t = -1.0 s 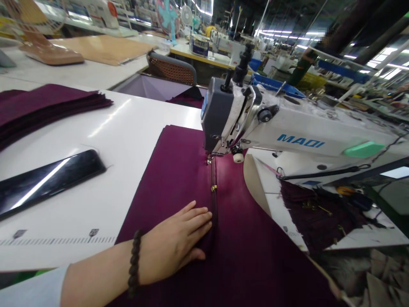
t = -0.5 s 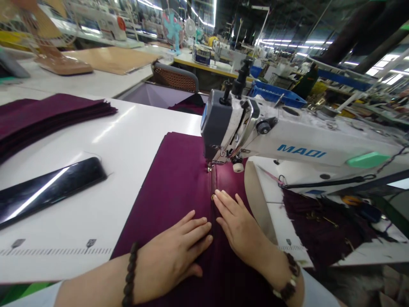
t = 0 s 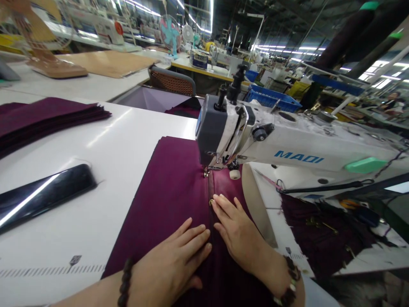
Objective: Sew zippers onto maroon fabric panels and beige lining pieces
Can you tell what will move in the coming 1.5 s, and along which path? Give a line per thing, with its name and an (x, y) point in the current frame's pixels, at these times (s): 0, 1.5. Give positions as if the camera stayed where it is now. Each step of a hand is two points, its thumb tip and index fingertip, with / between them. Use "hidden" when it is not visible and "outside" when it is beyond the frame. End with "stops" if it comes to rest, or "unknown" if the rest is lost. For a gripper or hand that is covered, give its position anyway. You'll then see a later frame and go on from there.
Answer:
maroon fabric panel with zipper: (210, 229) (199, 198)
left hand: (203, 283)/(214, 247) (205, 216)/(208, 195)
right hand: (220, 222)/(210, 202) (210, 180)/(209, 180)

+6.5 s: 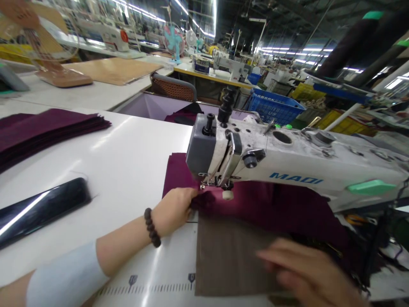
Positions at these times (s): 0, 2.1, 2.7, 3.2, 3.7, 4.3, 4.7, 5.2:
maroon fabric panel with zipper: (246, 201) (247, 213) (240, 212) (241, 214) (239, 211) (242, 210) stops
left hand: (190, 201)/(202, 199) (206, 212)/(200, 204) (203, 218)/(203, 197) (202, 218)/(203, 193) (203, 219)/(204, 192) (205, 221)/(200, 192) (204, 221)/(201, 191) (206, 221)/(204, 189)

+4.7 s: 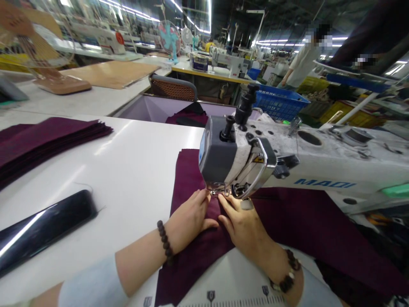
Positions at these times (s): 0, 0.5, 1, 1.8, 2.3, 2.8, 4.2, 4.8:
maroon fabric panel with zipper: (257, 217) (258, 214) (258, 212) (261, 212) (253, 237) (231, 255) (231, 275) outside
left hand: (218, 230)/(211, 197) (219, 229)/(215, 194) (218, 229)/(216, 195) (217, 218)/(212, 193) (208, 205)/(210, 197) (215, 224)/(214, 205) unknown
right hand: (224, 214)/(218, 196) (224, 213)/(218, 196) (225, 213)/(217, 196) (221, 208)/(217, 194) (240, 221)/(234, 214) (227, 225)/(217, 204) (231, 231)/(215, 227) outside

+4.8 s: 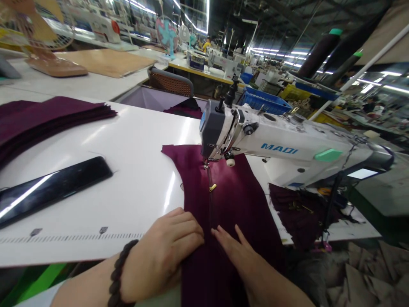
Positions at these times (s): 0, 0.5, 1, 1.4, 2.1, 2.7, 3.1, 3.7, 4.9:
maroon fabric panel with zipper: (220, 226) (231, 212) (233, 209) (232, 211) (222, 228) (221, 220) (219, 219) (219, 213) (211, 203)
left hand: (207, 247)/(214, 251) (213, 249)/(214, 249) (220, 246)/(213, 262) (218, 249)/(213, 262) (210, 220)/(207, 210) (205, 245)/(210, 213) (206, 248)/(211, 211) (208, 239)/(212, 212) (203, 207)/(208, 185)
right hand: (227, 290)/(213, 236) (245, 261)/(236, 240) (255, 263)/(244, 242) (246, 262)/(233, 233) (224, 285)/(208, 258) (229, 246)/(212, 235) (222, 201)/(210, 188) (215, 204)/(211, 190) (211, 176)/(208, 166)

